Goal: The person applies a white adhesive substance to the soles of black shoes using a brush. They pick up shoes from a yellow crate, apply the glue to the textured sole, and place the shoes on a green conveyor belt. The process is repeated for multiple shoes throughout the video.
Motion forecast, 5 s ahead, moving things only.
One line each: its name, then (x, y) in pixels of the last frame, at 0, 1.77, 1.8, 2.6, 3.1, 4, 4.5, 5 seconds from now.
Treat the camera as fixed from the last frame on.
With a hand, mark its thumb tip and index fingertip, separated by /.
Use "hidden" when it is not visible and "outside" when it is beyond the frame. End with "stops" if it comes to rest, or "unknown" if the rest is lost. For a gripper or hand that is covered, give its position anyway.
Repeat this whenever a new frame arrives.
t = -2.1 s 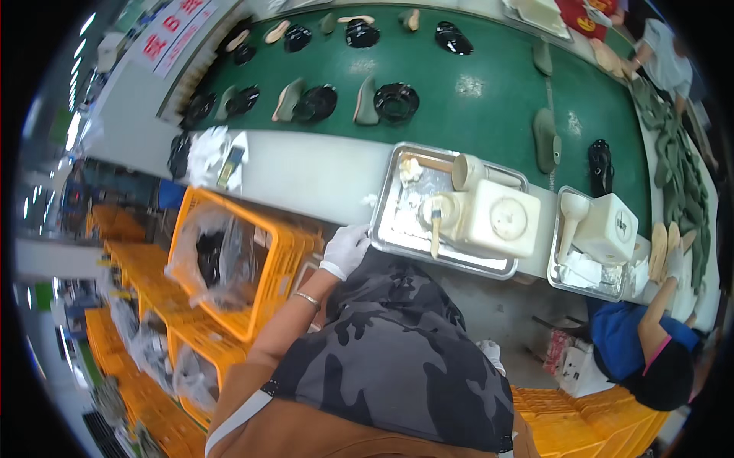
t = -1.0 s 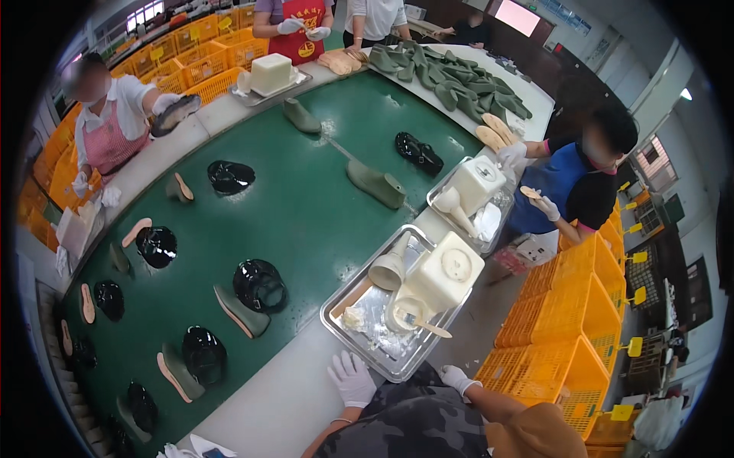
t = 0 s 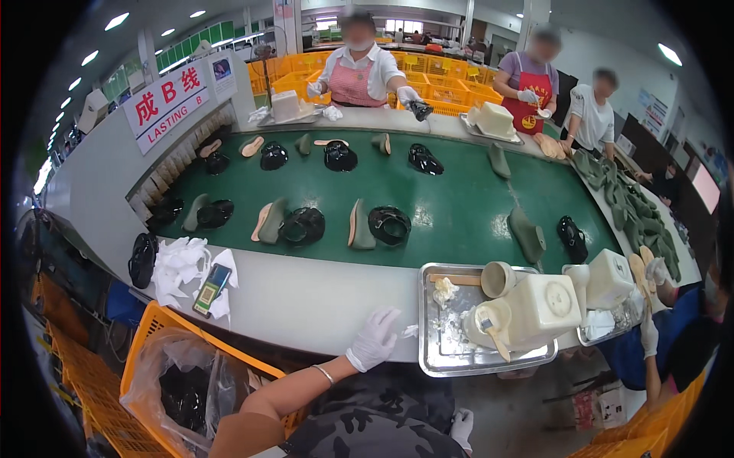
left hand: (392, 335)/(397, 313) (423, 281)/(424, 278) (423, 281)/(424, 278) (428, 294)/(429, 290) (426, 286)/(429, 273) (428, 285)/(431, 272) (428, 287)/(432, 273) (422, 276)/(425, 260)

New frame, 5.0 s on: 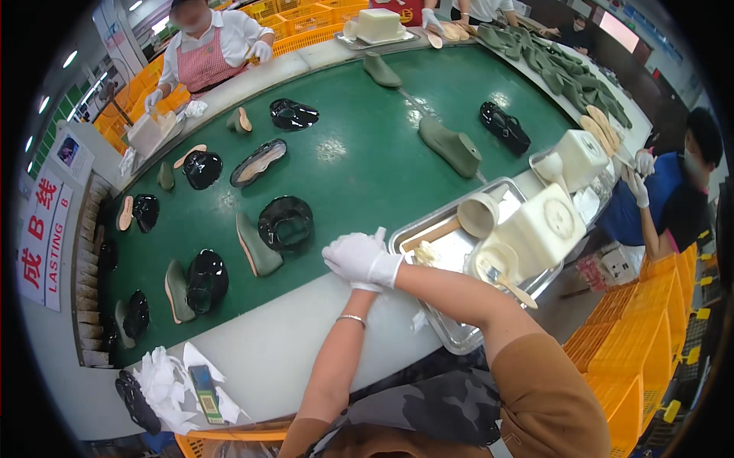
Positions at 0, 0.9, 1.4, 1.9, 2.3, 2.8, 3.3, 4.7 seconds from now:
black glossy shoe upper: (505, 127) (499, 129) (501, 121) (385, 198) (390, 309) (402, 347) (417, 369) (449, 321)
wooden-handled glue brush: hidden (511, 287) (511, 287) (511, 287) (511, 287) (509, 282) (506, 277) (535, 272)
left hand: (384, 244)/(379, 224) (375, 279)/(370, 256) (375, 274)/(372, 255) (439, 278)/(374, 232) (354, 326)/(359, 300) (382, 347)/(393, 326) (405, 372)/(408, 350) (455, 303)/(470, 326)
right hand: (332, 262)/(340, 257) (521, 156)/(522, 154) (512, 111)/(512, 111) (513, 242)/(482, 222) (439, 365)/(425, 364) (519, 292)/(522, 278) (513, 281)/(506, 272) (521, 283)/(518, 269)

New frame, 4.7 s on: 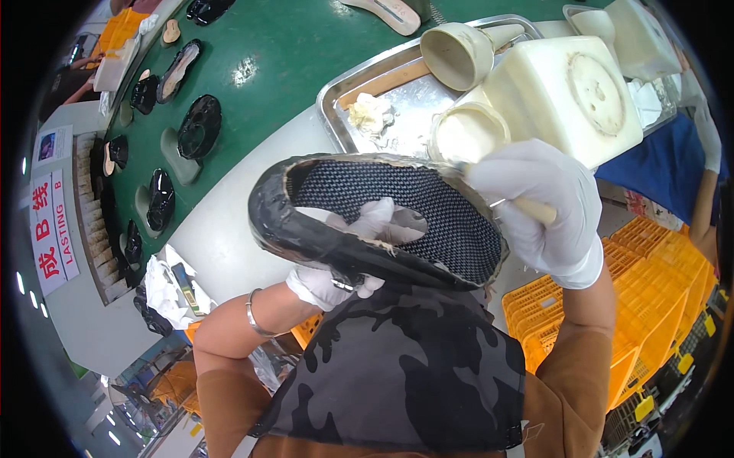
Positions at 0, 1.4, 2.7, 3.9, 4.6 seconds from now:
black glossy shoe upper: (378, 223) (364, 271) (353, 212) (260, 124) (244, 116)
wooden-handled glue brush: (505, 195) (477, 213) (519, 202) (404, 261) (356, 252)
left hand: (383, 200)/(417, 234) (373, 228)/(392, 173) (277, 192)/(326, 163) (214, 151)/(170, 112) (205, 192)/(240, 118)
right hand: (479, 204)/(473, 174) (477, 209)/(476, 198) (517, 182)/(530, 160) (401, 277)/(383, 235) (378, 251)/(357, 240)

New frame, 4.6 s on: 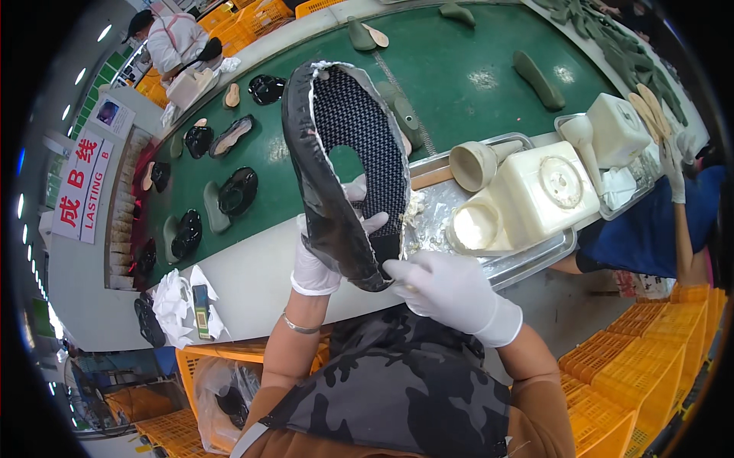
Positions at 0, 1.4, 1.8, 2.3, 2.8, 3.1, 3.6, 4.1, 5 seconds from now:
black glossy shoe upper: (344, 174) (333, 347) (345, 350) (320, 334) (329, 289) (274, 252) (304, 197) (328, 208) (353, 232)
wooden-handled glue brush: (399, 275) (451, 281) (450, 279) (431, 297) (393, 291) (387, 294) (408, 249) (416, 242) (432, 237)
left hand: (305, 211)/(336, 176) (325, 299)/(340, 276) (332, 304)/(344, 279) (344, 293)/(349, 271) (323, 306)/(344, 247) (268, 294)/(312, 238) (252, 252)/(302, 205) (267, 235)/(314, 204) (278, 238)/(347, 232)
right hand: (410, 282)/(401, 266) (446, 301)/(458, 262) (455, 274)/(453, 261) (416, 301)/(431, 286) (383, 310)/(386, 295) (394, 328)/(393, 317) (411, 297)/(410, 288) (413, 271)/(413, 261) (426, 245)/(431, 237)

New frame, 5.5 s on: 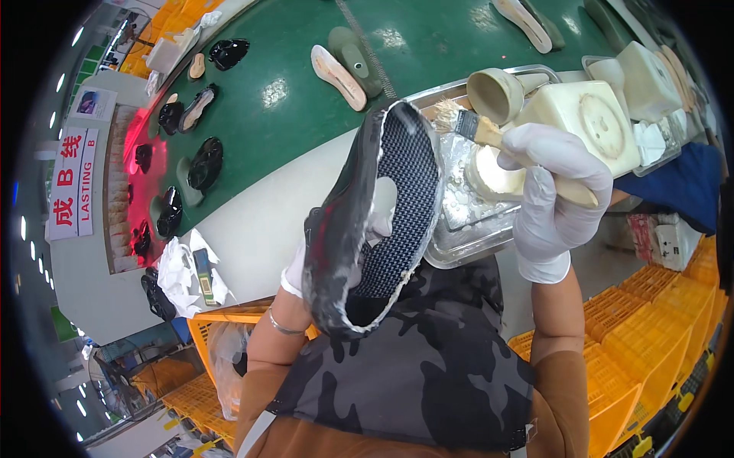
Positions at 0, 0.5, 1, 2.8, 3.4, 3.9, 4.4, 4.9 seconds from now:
black glossy shoe upper: (373, 218) (361, 227) (345, 242) (392, 73) (389, 33) (376, 38) (366, 40) (358, 53)
wooden-handled glue brush: (513, 149) (495, 179) (463, 202) (571, 111) (570, 125) stops
left hand: (355, 220)/(379, 212) (371, 258)/(380, 246) (370, 264)/(375, 249) (372, 91)/(376, 78) (375, 50)/(370, 49) (366, 56)/(365, 49) (364, 55)/(363, 49) (353, 75)/(359, 71)
right hand: (523, 164)/(537, 144) (496, 190)/(493, 175) (469, 222)/(456, 209) (594, 92)/(586, 91) (607, 101)/(599, 104) stops

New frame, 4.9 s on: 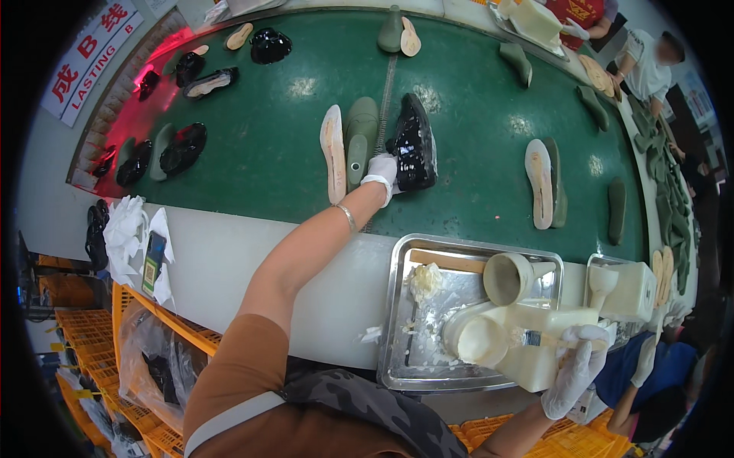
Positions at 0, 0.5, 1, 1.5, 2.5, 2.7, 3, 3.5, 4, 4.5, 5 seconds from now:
black glossy shoe upper: (414, 143) (405, 146) (372, 145) stops
wooden-handled glue brush: (548, 340) (553, 340) (560, 328) hidden hidden hidden hidden (563, 309) (579, 307) stops
stack of black shoe uppers: (161, 376) (161, 376) (161, 376) (161, 376) (161, 376) (160, 374) (164, 371) (91, 353) (236, 264) stops
blue smartphone with QR sticker: (153, 262) (153, 262) (153, 262) (153, 262) (153, 262) (153, 262) (153, 262) (153, 262) (153, 262) (156, 252) (154, 227)
left hand: (394, 157)/(401, 157) (377, 166)/(391, 170) (316, 247)/(330, 241) (171, 377)/(165, 371) (155, 372)/(145, 362) (192, 394)/(159, 369) (180, 393)/(160, 377) (90, 373)/(70, 378) (211, 291)/(203, 279) (164, 264)/(146, 249) (165, 239)/(150, 231)
right hand: (589, 343)/(583, 333) (587, 340)/(583, 330) (594, 326)/(592, 317) (509, 364)/(528, 352) (496, 371)/(508, 360) (500, 377)/(511, 367) (511, 375)/(521, 365) (598, 316)/(600, 292) (606, 309)/(600, 291) (608, 312)/(604, 291) (609, 310)/(606, 291)

